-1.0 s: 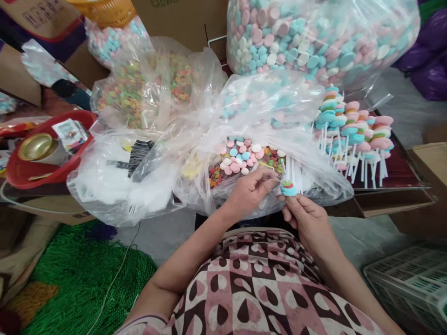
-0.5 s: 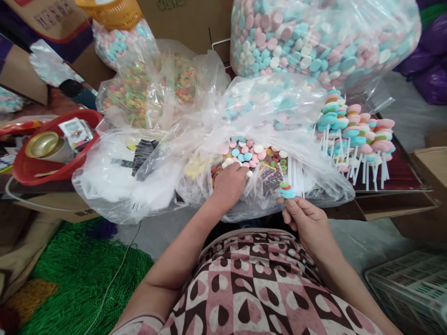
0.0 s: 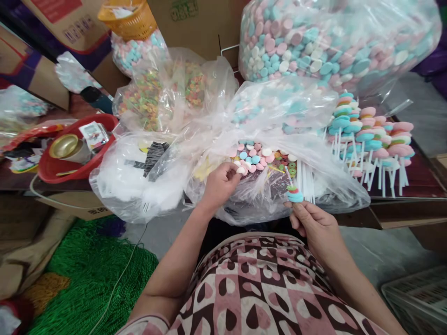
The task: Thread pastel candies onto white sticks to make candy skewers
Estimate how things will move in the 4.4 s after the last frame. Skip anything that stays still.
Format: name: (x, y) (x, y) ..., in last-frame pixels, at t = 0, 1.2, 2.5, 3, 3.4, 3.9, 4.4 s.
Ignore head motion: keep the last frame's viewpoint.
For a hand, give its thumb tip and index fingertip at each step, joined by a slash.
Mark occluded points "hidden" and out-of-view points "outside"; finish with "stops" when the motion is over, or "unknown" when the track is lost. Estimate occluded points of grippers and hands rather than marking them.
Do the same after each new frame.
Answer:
white stick with stacked blue candy and gummy rings: (295, 196) (289, 198) (281, 179) (280, 176) (275, 177) (276, 176) (278, 205)
white round candy: hidden hidden (258, 182) (266, 188) (269, 188) (266, 186) (256, 174)
pink round candy: hidden (241, 174) (271, 190) (270, 185) (270, 191) (265, 183) (258, 176)
left hand: (240, 173)/(239, 172) (241, 175)/(241, 172) (256, 182)/(256, 178) (269, 189)/(266, 188) (271, 188)/(268, 188) (270, 187)/(272, 184) (258, 172)/(258, 166)
right hand: (292, 203)/(285, 207) (286, 205)/(280, 209) (271, 189)/(273, 192) (272, 184)/(272, 189) (273, 186)/(270, 190) (268, 186)/(266, 184) (280, 217)/(269, 219)

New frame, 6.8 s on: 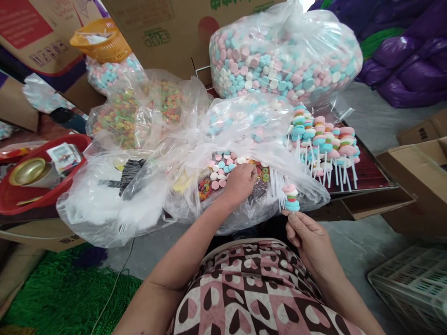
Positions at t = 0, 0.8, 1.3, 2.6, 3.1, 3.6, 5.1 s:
white stick with stacked blue candy and gummy rings: (292, 205) (287, 205) (277, 208) (268, 204) (266, 207) (265, 203) (252, 175)
white round candy: (291, 194) (285, 193) (273, 195) (266, 194) (263, 197) (261, 193) (249, 164)
pink round candy: (289, 189) (284, 188) (270, 191) (265, 191) (262, 193) (259, 189) (247, 161)
green gummy ring: hidden hidden (252, 175) (264, 186) (260, 188) (256, 184) (243, 155)
left hand: (255, 174)/(257, 175) (267, 180)/(267, 179) (260, 180)/(255, 178) (236, 181)/(239, 177) (218, 185)/(219, 181) (229, 183)/(231, 177) (222, 177)/(225, 176)
right hand: (287, 213)/(282, 213) (282, 213)/(278, 215) (275, 216)/(269, 217) (263, 211)/(263, 218) (263, 214)/(261, 218) (261, 210)/(262, 218) (248, 184)/(248, 181)

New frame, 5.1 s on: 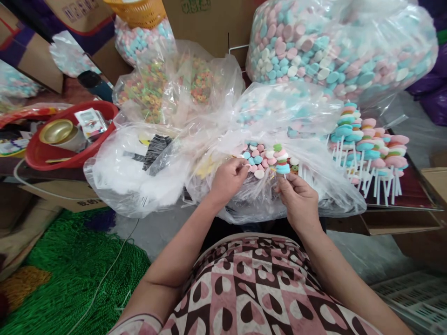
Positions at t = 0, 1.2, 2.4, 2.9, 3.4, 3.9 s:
white stick with stacked blue candy and gummy rings: (283, 169) (283, 177) (278, 171) (280, 171) (282, 198) (278, 199)
white round candy: (281, 157) (282, 166) (275, 160) (280, 159) (276, 187) (272, 188)
pink round candy: (280, 154) (281, 162) (274, 155) (279, 155) (273, 183) (270, 184)
green gummy ring: (277, 147) (279, 156) (270, 150) (276, 147) (268, 177) (265, 179)
pink round candy: hidden hidden (270, 183) (271, 183) (257, 167) (260, 169)
left hand: (249, 167)/(251, 166) (256, 168)/(254, 168) (270, 172)/(276, 186) (277, 182)/(273, 196) (259, 164)/(264, 160) (264, 167)/(268, 158)
right hand: (278, 178)/(275, 175) (280, 185)/(278, 186) (274, 180)/(274, 182) (277, 180)/(275, 183) (288, 206)/(280, 207) (284, 210)/(276, 209)

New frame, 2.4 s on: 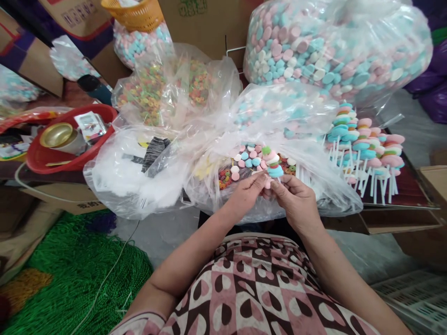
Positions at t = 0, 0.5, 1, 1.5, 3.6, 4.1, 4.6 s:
white stick with stacked blue candy and gummy rings: (275, 171) (278, 171) (279, 198) (276, 199) (272, 195) (393, 133) (382, 147)
white round candy: (272, 161) (276, 160) (273, 187) (269, 188) hidden hidden hidden
pink round candy: (270, 156) (275, 155) (270, 184) (267, 185) hidden hidden hidden
green gummy ring: (266, 151) (272, 148) (265, 177) (263, 179) hidden hidden hidden
pink round candy: (267, 183) (268, 183) (255, 168) (257, 170) (268, 165) (402, 92) (385, 102)
left hand: (267, 173)/(273, 187) (274, 183)/(271, 196) (256, 165)/(261, 161) (261, 168)/(265, 159) (274, 157)/(273, 168) (263, 161)/(261, 153) (247, 167)/(249, 162)
right hand: (271, 181)/(271, 182) (274, 181)/(272, 184) (285, 206)/(278, 207) (281, 210)/(274, 209) (273, 208)/(265, 217) (388, 150)/(356, 162) (399, 151)/(391, 145)

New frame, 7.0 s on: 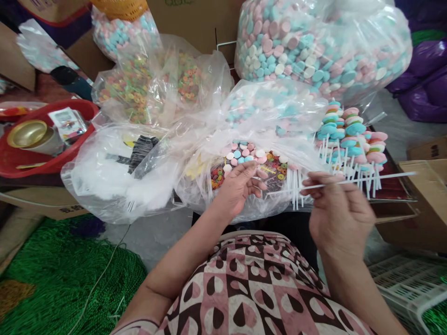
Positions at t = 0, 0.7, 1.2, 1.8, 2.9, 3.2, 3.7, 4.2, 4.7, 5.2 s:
white plastic stick: (342, 182) (254, 171) (265, 172) (270, 171) (275, 173) (273, 184) (266, 192) (268, 195) (270, 187) (298, 190)
white round candy: hidden (248, 174) (257, 172) (256, 174) (254, 175) (252, 173) (255, 173) (260, 180) (273, 191) (299, 196)
left hand: (259, 165)/(259, 165) (229, 174)/(230, 172) (224, 167)/(225, 169) (227, 170)/(235, 166) (259, 175)/(261, 172) (258, 172)/(256, 169) (258, 173)/(256, 170) (265, 184)/(262, 178) (273, 194)/(275, 185) (230, 175)/(229, 176)
right hand: (325, 182)/(317, 183) (251, 172)/(249, 167) (256, 172)/(258, 171) (257, 173)/(261, 179) (263, 176)/(260, 172) (273, 196)/(264, 193) (268, 201)/(256, 201) (266, 199)/(257, 201) (273, 201)/(273, 213) (298, 203)/(291, 209)

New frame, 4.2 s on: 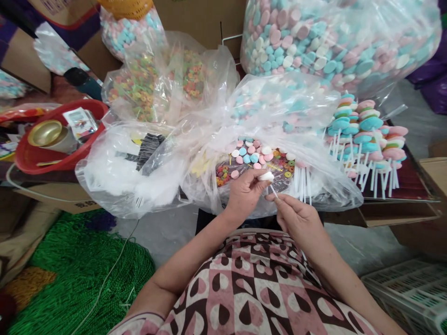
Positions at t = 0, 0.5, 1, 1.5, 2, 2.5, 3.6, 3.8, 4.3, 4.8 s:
white plastic stick: (275, 193) (277, 184) (306, 187) (303, 197) (300, 197) (306, 197) (285, 185) stops
white round candy: (266, 177) (279, 188) (307, 194) (303, 205) (300, 206) (306, 206) (289, 194) stops
red gummy ring: hidden hidden hidden hidden hidden hidden (274, 160) (274, 162) (273, 169) (280, 174)
left hand: (272, 181)/(268, 175) (279, 191)/(282, 182) (235, 172)/(235, 173) (280, 167)/(279, 167) (284, 162)/(284, 162) (286, 169)/(281, 164) (275, 162)/(276, 161) (275, 163)/(277, 162) (276, 170)/(275, 169) (284, 166)/(282, 173)
right hand: (272, 197)/(263, 199) (280, 198)/(280, 211) (307, 201)/(299, 207) (305, 213)/(294, 217) (301, 213)/(291, 217) (305, 214)/(295, 217) (290, 203)/(281, 205) (289, 204)/(280, 205) (289, 205)/(280, 208) (288, 203)/(277, 205)

